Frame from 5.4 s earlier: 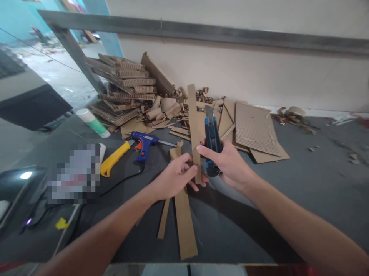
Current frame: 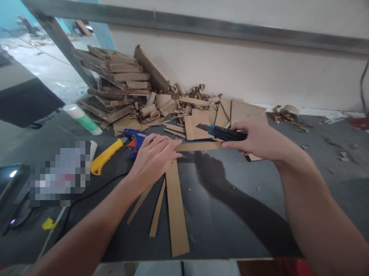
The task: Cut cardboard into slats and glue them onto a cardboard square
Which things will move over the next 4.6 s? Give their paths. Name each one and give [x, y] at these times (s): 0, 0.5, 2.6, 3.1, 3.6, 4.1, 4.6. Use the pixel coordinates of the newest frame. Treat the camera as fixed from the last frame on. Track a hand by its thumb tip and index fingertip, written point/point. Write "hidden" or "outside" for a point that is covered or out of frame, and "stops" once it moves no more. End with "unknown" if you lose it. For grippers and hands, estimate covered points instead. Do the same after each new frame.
blue and black utility knife: [224, 133] [209, 138] [212, 150] [244, 149] [272, 149] [215, 129] [198, 139]
narrow cardboard strip: [187, 146] [175, 151] [178, 151] [173, 149] [174, 149] [175, 146] [160, 156]
left hand: [180, 154]/[182, 144] [180, 155]/[184, 147] [177, 153]/[181, 148] [174, 151]/[179, 145] [177, 154]/[179, 147] [175, 151]/[179, 143] [185, 161]/[186, 152]
right hand: [222, 145]/[225, 141] [207, 148]/[211, 144] [213, 151]/[209, 151] unknown

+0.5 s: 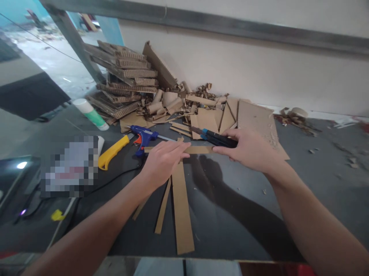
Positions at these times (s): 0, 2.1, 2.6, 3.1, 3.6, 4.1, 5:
blue and black utility knife: [216, 138] [220, 150] [252, 151] [280, 151] [223, 129] [207, 138] [210, 136]
narrow cardboard strip: [182, 150] [185, 150] [180, 147] [181, 147] [182, 145] [167, 153] [160, 151]
left hand: [187, 154]/[191, 146] [184, 151]/[188, 147] [181, 149]/[186, 143] [184, 152]/[186, 146] [182, 150]/[186, 141] [191, 160]/[193, 151] [188, 157]/[191, 148]
right hand: [214, 147]/[218, 144] [222, 150]/[217, 150] unknown

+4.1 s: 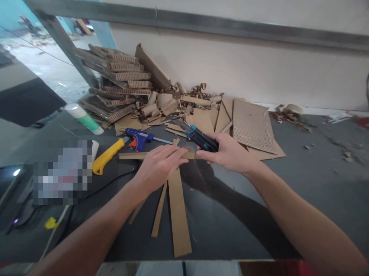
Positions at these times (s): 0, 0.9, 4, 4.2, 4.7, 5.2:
blue and black utility knife: [201, 139] [204, 137] [233, 147] [221, 154] [214, 156] [212, 154]
narrow cardboard strip: [161, 156] [155, 154] [147, 154] [149, 155] [149, 154] [144, 154]
right hand: [198, 155]/[200, 152] [201, 146]/[207, 147] [234, 151]/[224, 147] [224, 154]/[215, 152] [214, 157]/[208, 155] unknown

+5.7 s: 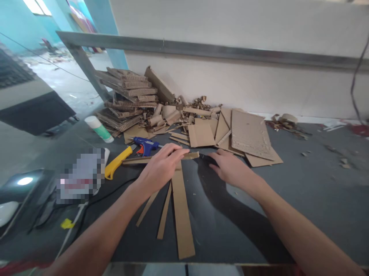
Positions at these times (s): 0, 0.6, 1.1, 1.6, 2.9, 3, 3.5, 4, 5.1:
narrow cardboard strip: [161, 158] [192, 169] [201, 167] [201, 168] [205, 141] [205, 142] [207, 139] [210, 131] [209, 129]
left hand: [179, 156]/[189, 151] [205, 131]/[201, 133] [208, 146]/[203, 147] [203, 171]/[201, 173] [201, 166]/[198, 172] [201, 167]/[198, 173] [201, 169]/[197, 178] [202, 170]/[200, 176] [206, 173]/[201, 177]
right hand: [212, 164]/[209, 159] [197, 179]/[193, 175] [201, 171]/[202, 176] [203, 168]/[208, 175] [205, 166]/[208, 173] [205, 166]/[208, 172] [201, 171]/[206, 177] [203, 171]/[207, 176] [204, 174]/[210, 180]

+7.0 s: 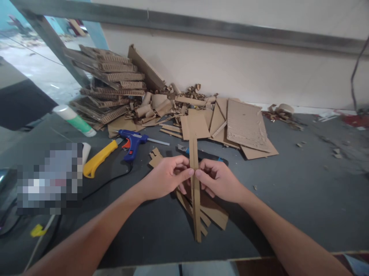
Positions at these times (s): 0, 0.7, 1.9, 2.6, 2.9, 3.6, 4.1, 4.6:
narrow cardboard strip: [196, 184] [193, 186] [203, 220] [191, 223] [198, 223] [193, 224] [196, 227] [200, 227]
thin cardboard slat: [193, 186] [188, 188] [192, 220] [187, 223] [186, 223] [189, 224] [193, 227] [197, 227]
left hand: [200, 174]/[194, 174] [194, 165]/[186, 173] [196, 173]/[190, 178] [194, 174]/[190, 179] [192, 175]/[189, 179] [194, 173]/[191, 176] [194, 174]/[192, 178] [195, 171]/[195, 170]

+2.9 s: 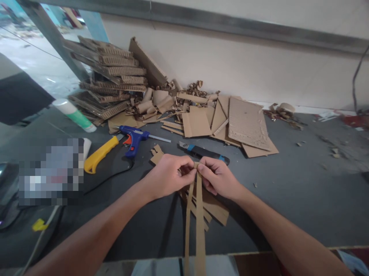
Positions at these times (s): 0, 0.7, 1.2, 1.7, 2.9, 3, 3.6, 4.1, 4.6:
narrow cardboard strip: [200, 219] [195, 219] [197, 222] [201, 222] [207, 220] [202, 218] [183, 214] [163, 182] [160, 163]
thin cardboard slat: [188, 219] [191, 219] [194, 222] [199, 222] [191, 217] [189, 216] [178, 213] [158, 181] [156, 165]
wide cardboard strip: [202, 199] [202, 199] [202, 199] [202, 199] [202, 199] [202, 199] [202, 199] [189, 182] [203, 166]
left hand: [194, 171]/[191, 176] [196, 170]/[193, 173] [196, 170]/[194, 174] [197, 167]/[197, 167] [184, 152]/[183, 152] [186, 150]/[183, 149] [200, 168]/[194, 158] [170, 137]/[164, 132] [174, 141]/[173, 135]
right hand: [197, 165]/[202, 175] [197, 165]/[201, 176] [197, 165]/[204, 176] [197, 164]/[204, 176] [204, 157]/[209, 169] [205, 153]/[210, 166] [202, 154]/[203, 164] [187, 184]/[189, 170] [197, 164]/[205, 170]

